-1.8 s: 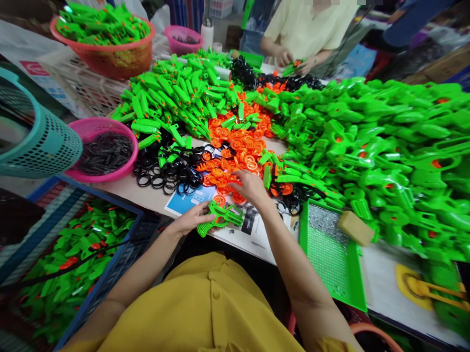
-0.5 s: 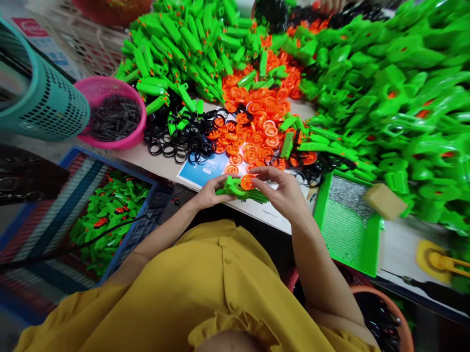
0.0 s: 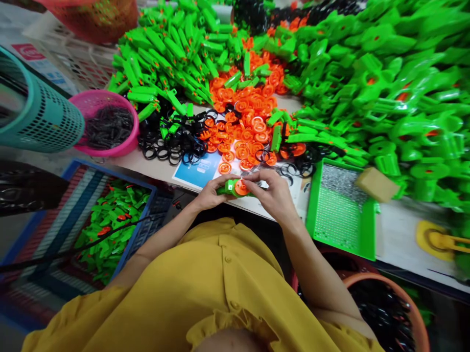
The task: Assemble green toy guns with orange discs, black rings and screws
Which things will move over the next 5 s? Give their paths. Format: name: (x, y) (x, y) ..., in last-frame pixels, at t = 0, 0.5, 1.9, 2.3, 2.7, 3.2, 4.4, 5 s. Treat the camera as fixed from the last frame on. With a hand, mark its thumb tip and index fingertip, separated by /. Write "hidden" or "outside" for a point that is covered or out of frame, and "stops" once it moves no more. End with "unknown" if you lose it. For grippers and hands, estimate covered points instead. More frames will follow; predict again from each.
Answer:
green toy gun body: (233, 188) (234, 190) (246, 198) (249, 199) (241, 198) (248, 198) (257, 197) (252, 197)
orange disc: (241, 187) (242, 191) (238, 193) (246, 196) (246, 197) (242, 195) (253, 196) (249, 194)
black ring: (286, 179) (286, 179) (286, 179) (286, 179) (286, 179) (284, 182) (259, 195) (248, 193)
left hand: (238, 198)/(240, 179) (238, 200)/(241, 179) (241, 210)/(244, 186) (247, 213)/(250, 190) (247, 212)/(250, 191) (244, 209)/(249, 187) (252, 214)/(255, 185) (248, 203)/(251, 183)
right hand: (246, 181)/(243, 181) (246, 185)/(242, 187) (271, 179)/(268, 175) (255, 197)/(251, 193) (249, 200)/(248, 197) (279, 189)/(274, 181) (260, 207)/(267, 179) (248, 205)/(253, 173)

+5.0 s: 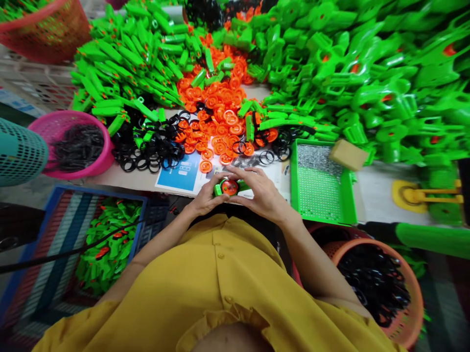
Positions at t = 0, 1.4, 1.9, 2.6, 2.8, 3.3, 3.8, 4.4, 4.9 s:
green toy gun body: (232, 189) (227, 183) (223, 178) (229, 177) (230, 177) (231, 178) (232, 183) stops
orange disc: (229, 187) (218, 185) (213, 180) (220, 178) (220, 177) (222, 179) (224, 181) stops
black ring: (229, 186) (217, 185) (213, 180) (220, 178) (220, 178) (222, 179) (224, 181) stops
green plastic barrel piece: (250, 128) (250, 125) (246, 123) (258, 184) (257, 181) (258, 180) (248, 186) (247, 185) (247, 182)
left hand: (228, 195)/(230, 175) (219, 191)/(221, 178) (213, 185)/(215, 172) (222, 184)/(224, 171) (223, 184)/(224, 171) (224, 185)/(225, 172) (225, 189)/(228, 174) stops
right hand: (228, 197)/(224, 165) (250, 134)/(258, 137) (242, 124)/(247, 129) (246, 185)/(251, 178) (246, 184)/(250, 175) (254, 185)/(251, 170) (246, 191)/(243, 183) (244, 190)/(239, 183) (247, 186)/(237, 181)

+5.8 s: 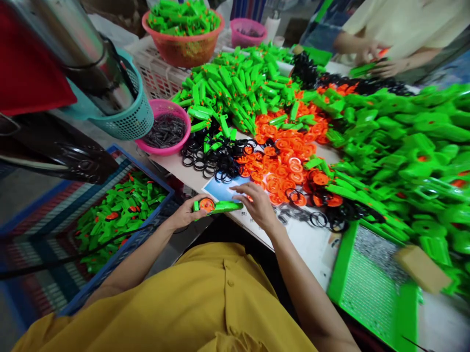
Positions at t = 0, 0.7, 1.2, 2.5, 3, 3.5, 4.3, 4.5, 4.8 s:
green toy gun body: (216, 207) (213, 216) (216, 225) (244, 224) (241, 227) (235, 227) (233, 224) stops
orange disc: (206, 205) (204, 213) (207, 220) (240, 214) (235, 216) (229, 216) stops
black ring: (206, 205) (204, 213) (207, 220) (240, 214) (235, 216) (229, 216) stops
green plastic barrel piece: (228, 205) (225, 215) (229, 227) (260, 229) (253, 233) (244, 234) (242, 231) stops
black ring: hidden (228, 186) (239, 205) stops
green plastic barrel piece: (233, 134) (233, 134) (233, 134) (242, 138) (267, 214) (258, 222) (248, 210) stops
left hand: (209, 213)/(212, 201) (204, 219)/(209, 208) (208, 227)/(214, 216) (244, 219)/(245, 216) (238, 223)/(241, 216) (231, 225)/(234, 217) stops
right hand: (232, 196)/(227, 188) (231, 193)/(229, 194) (234, 207)/(235, 205) (243, 135)/(245, 128) (271, 220)/(272, 215) (260, 225)/(258, 216) (252, 211)/(245, 207) stops

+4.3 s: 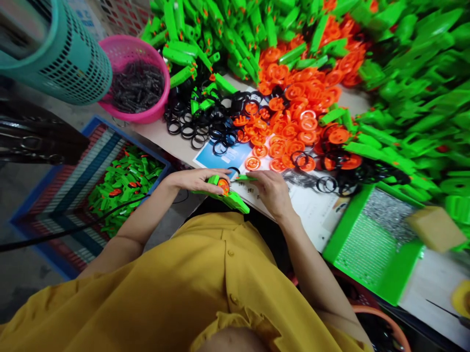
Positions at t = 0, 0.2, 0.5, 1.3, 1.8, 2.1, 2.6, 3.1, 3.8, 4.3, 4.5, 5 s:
green toy gun body: (229, 196) (229, 195) (228, 194) (226, 193) (224, 196) (253, 193) (271, 208) (274, 207) (274, 198) (276, 201) (279, 189) (280, 188)
orange disc: (222, 185) (223, 185) (223, 184) (220, 183) (214, 187) (242, 186) (260, 197) (263, 196) (271, 190) (273, 188) (276, 184) (276, 184)
black ring: (222, 185) (223, 185) (223, 184) (220, 183) (214, 187) (242, 186) hidden hidden hidden hidden hidden hidden
green plastic barrel piece: (239, 201) (238, 201) (237, 200) (235, 199) (238, 202) (269, 199) (286, 219) (290, 218) (290, 215) (289, 213) (291, 208) (295, 195)
black ring: (233, 174) (233, 174) (233, 174) (231, 174) (251, 164) (282, 182) (286, 212) (287, 207) (291, 199) (288, 195) (297, 195) (300, 196)
green plastic barrel piece: (247, 178) (246, 178) (245, 178) (245, 178) (272, 177) (297, 186) (297, 204) (296, 202) (295, 206) (294, 197) (304, 195) (302, 194)
left hand: (223, 194)/(231, 189) (224, 194)/(231, 188) (224, 193)/(230, 188) (223, 190)/(229, 188) (213, 196)/(223, 186) (243, 198)/(250, 181) (256, 211)/(273, 185) (255, 206)/(273, 190) (263, 203)/(276, 179) (264, 205)/(273, 180) (271, 205)/(279, 174) (271, 191)/(277, 165)
right hand: (251, 179)/(244, 175) (252, 180)/(245, 177) (251, 178)/(243, 176) (254, 177)/(243, 176) (270, 166)/(260, 169) (287, 184)/(283, 184) (286, 202)/(279, 198) (284, 198)/(276, 197) (268, 199)/(269, 177) (269, 196)/(269, 182) (274, 196)/(271, 179) (274, 191)/(279, 167)

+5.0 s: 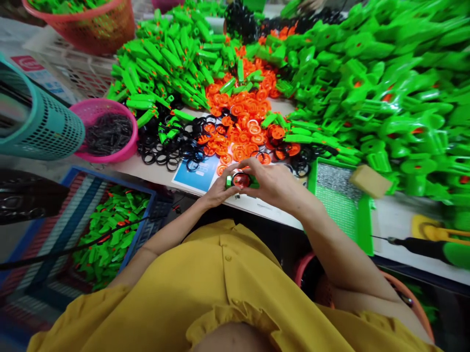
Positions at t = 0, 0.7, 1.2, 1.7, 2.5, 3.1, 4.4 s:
green toy gun body: (245, 183) (244, 175) (242, 188) (234, 187) (223, 192) (216, 193) (239, 193)
orange disc: (242, 181) (230, 165) (229, 181) (221, 181) (215, 187) (207, 189) hidden
green plastic barrel piece: (258, 185) (256, 169) (256, 188) (248, 189) (235, 196) (227, 197) (247, 201)
black ring: (242, 180) (230, 164) (229, 180) (222, 180) (215, 186) (207, 188) hidden
green plastic barrel piece: (255, 181) (258, 158) (256, 177) (248, 178) (234, 186) (226, 186) hidden
orange disc: (221, 170) (221, 170) (221, 170) (221, 170) (221, 170) (224, 170) (234, 184)
left hand: (238, 187)/(239, 166) (228, 165)/(230, 160) (229, 184)/(230, 175) (225, 185)/(225, 175) (217, 191)/(218, 182) (210, 193)/(211, 184) (237, 194)/(237, 182)
right hand: (239, 186)/(237, 167) (240, 187)/(245, 183) (235, 194)/(236, 193) (247, 208)/(247, 193) (264, 157)/(262, 155) (224, 167)/(222, 168) (241, 191)/(234, 189)

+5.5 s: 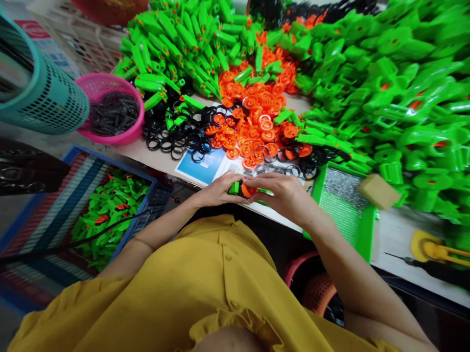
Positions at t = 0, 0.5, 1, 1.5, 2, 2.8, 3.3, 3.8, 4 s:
green toy gun body: (251, 194) (249, 191) (247, 187) (241, 187) (249, 183) (250, 190) (285, 218) stops
green plastic barrel piece: hidden hidden hidden hidden hidden (263, 197) (295, 227) stops
green plastic barrel piece: hidden hidden hidden hidden (259, 181) (265, 185) (298, 216) stops
orange disc: (248, 190) (245, 188) (244, 183) (242, 184) (243, 179) (240, 185) (279, 214) stops
green electric screwdriver: (452, 277) (452, 277) (452, 277) (452, 277) (452, 277) (452, 277) outside outside outside
left hand: (247, 202)/(251, 181) (243, 200)/(248, 177) (245, 197)/(248, 175) (245, 199)/(246, 176) (244, 187)/(245, 167) (241, 190)/(240, 179) (278, 219)/(281, 209) stops
right hand: (249, 192)/(239, 185) (248, 187)/(237, 184) (244, 186)/(237, 178) (243, 185)/(238, 182) (243, 182)/(244, 165) unknown

